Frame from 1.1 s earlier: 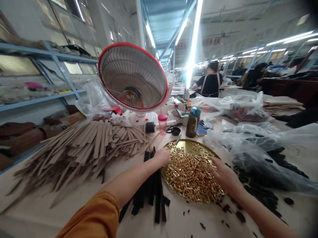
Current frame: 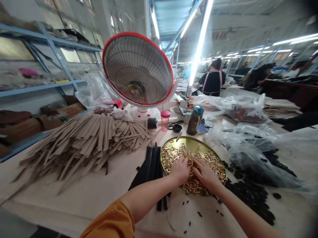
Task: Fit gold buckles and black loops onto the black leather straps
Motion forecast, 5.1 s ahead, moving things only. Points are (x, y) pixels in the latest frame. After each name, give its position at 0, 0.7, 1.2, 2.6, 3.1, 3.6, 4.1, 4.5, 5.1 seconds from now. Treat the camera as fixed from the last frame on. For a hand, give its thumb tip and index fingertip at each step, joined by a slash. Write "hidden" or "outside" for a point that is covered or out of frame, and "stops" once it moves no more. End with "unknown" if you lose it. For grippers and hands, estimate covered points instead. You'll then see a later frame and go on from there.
black leather strap: hidden hidden hidden hidden hidden hidden hidden (144, 189) (176, 210)
left hand: (191, 167)/(189, 160) (193, 150)/(191, 150) (198, 168)/(199, 163) (188, 158)/(187, 160) (182, 159)/(178, 154) (187, 159)/(183, 159) (197, 179)/(199, 169) (150, 173)/(146, 169) (166, 204)/(168, 204)
right hand: (193, 168)/(191, 161) (207, 155)/(204, 153) (198, 166)/(194, 160) (198, 174)/(201, 168) (212, 170)/(212, 163) (204, 161)/(201, 162) (198, 180)/(195, 170) (188, 216)/(184, 209) (191, 220)/(189, 208)

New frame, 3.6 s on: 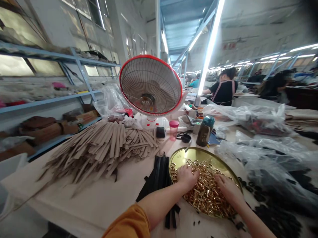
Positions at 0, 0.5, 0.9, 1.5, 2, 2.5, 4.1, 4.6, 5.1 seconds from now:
black leather strap: hidden hidden (152, 200) (188, 228) (191, 236) outside (201, 233) (186, 219) (183, 223)
gold buckle: hidden hidden hidden hidden hidden hidden hidden (229, 205) (220, 199)
small black loop: hidden hidden hidden hidden hidden (243, 229) (202, 237) hidden hidden
left hand: (199, 171)/(193, 171) (210, 196)/(212, 185) (159, 184)/(155, 179) (176, 220)/(179, 220) (210, 228)/(212, 230) outside (199, 233)/outside (193, 217)/(195, 219) (194, 215)/(193, 217)
right hand: (217, 176)/(214, 176) (211, 197)/(208, 185) outside/(196, 229) outside/(202, 228) outside (245, 237)/outside outside/(200, 236) (228, 202)/(227, 200) (219, 194)/(221, 199)

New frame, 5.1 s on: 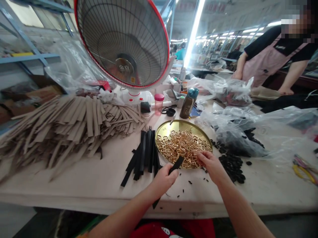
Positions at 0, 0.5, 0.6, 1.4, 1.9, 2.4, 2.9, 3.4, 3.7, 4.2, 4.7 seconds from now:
black leather strap: (168, 178) (170, 180) (170, 180) (178, 186) (180, 189) (180, 189) (179, 187) (179, 191) (181, 190) (186, 185) (183, 180)
gold buckle: (197, 156) (186, 174) (183, 172) (183, 185) (182, 188) (181, 189) (180, 186) (180, 190) (180, 188) (184, 183) (181, 179)
left hand: (177, 171)/(176, 173) (183, 173)/(181, 175) (182, 172)/(180, 176) (180, 191)/(184, 194) (183, 192)/(181, 198) (183, 192)/(180, 197) (180, 192)/(180, 196) (183, 194)/(182, 199) (180, 193)/(180, 199) (188, 185)/(189, 183) (188, 181)/(187, 185)
right hand: (197, 153)/(197, 156) (189, 172)/(185, 168) (186, 175)/(185, 168) (187, 188)/(183, 178) (188, 184)/(186, 189) (184, 189)/(184, 190) (184, 186)/(184, 188) (186, 188)/(184, 192) (182, 192)/(183, 190) (195, 184)/(191, 187) (217, 162)/(218, 165)

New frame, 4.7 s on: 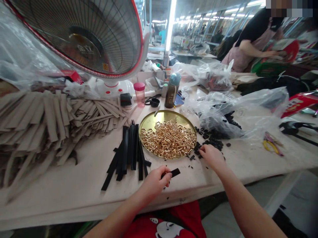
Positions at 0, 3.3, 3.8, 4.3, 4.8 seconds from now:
black leather strap: (167, 175) hidden hidden (161, 205) (169, 201)
gold buckle: (164, 175) hidden hidden (179, 207) (185, 204)
small black loop: (200, 150) hidden hidden hidden (171, 202)
left hand: (171, 175)/(171, 179) (157, 108)/(163, 117) (163, 110)/(167, 110) (164, 208)/(167, 202) (169, 206)/(170, 208)

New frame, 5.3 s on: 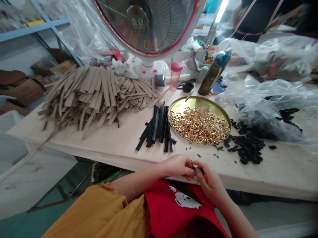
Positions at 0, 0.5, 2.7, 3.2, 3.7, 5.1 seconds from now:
black leather strap: (193, 169) (196, 164) hidden (194, 150) stops
black leather strap: hidden hidden (154, 114) (148, 132) (144, 131) (189, 184)
gold buckle: (205, 177) hidden hidden hidden hidden (213, 154)
small black loop: (195, 169) (198, 166) hidden hidden hidden (206, 152)
left hand: (192, 175)/(192, 179) (196, 170)/(194, 172) (161, 118)/(155, 115) (156, 117)/(154, 119) (151, 112)/(152, 114) (204, 181)/(213, 182)
right hand: (195, 171)/(190, 166) (203, 164)/(198, 160) unknown

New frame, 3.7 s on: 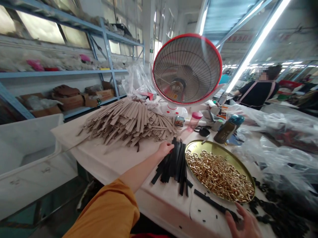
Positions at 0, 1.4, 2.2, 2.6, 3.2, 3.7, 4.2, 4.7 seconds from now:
black leather strap: (164, 161) outside (211, 205) (204, 204) (202, 204) (207, 209) (209, 211) (216, 207)
left hand: (175, 145)/(175, 147) outside (223, 200)/(222, 204) (216, 198)/(217, 204) (213, 202)/(214, 206) (214, 210)/(216, 215) (215, 214)/(215, 218) (221, 212)/(218, 216)
right hand: (228, 213)/(237, 204) (255, 233)/(249, 224) (279, 220)/(274, 217) (247, 194)/(244, 195) (265, 219)/(261, 211) (272, 223)/(272, 226) (256, 214)/(251, 208) (303, 222)/(301, 217)

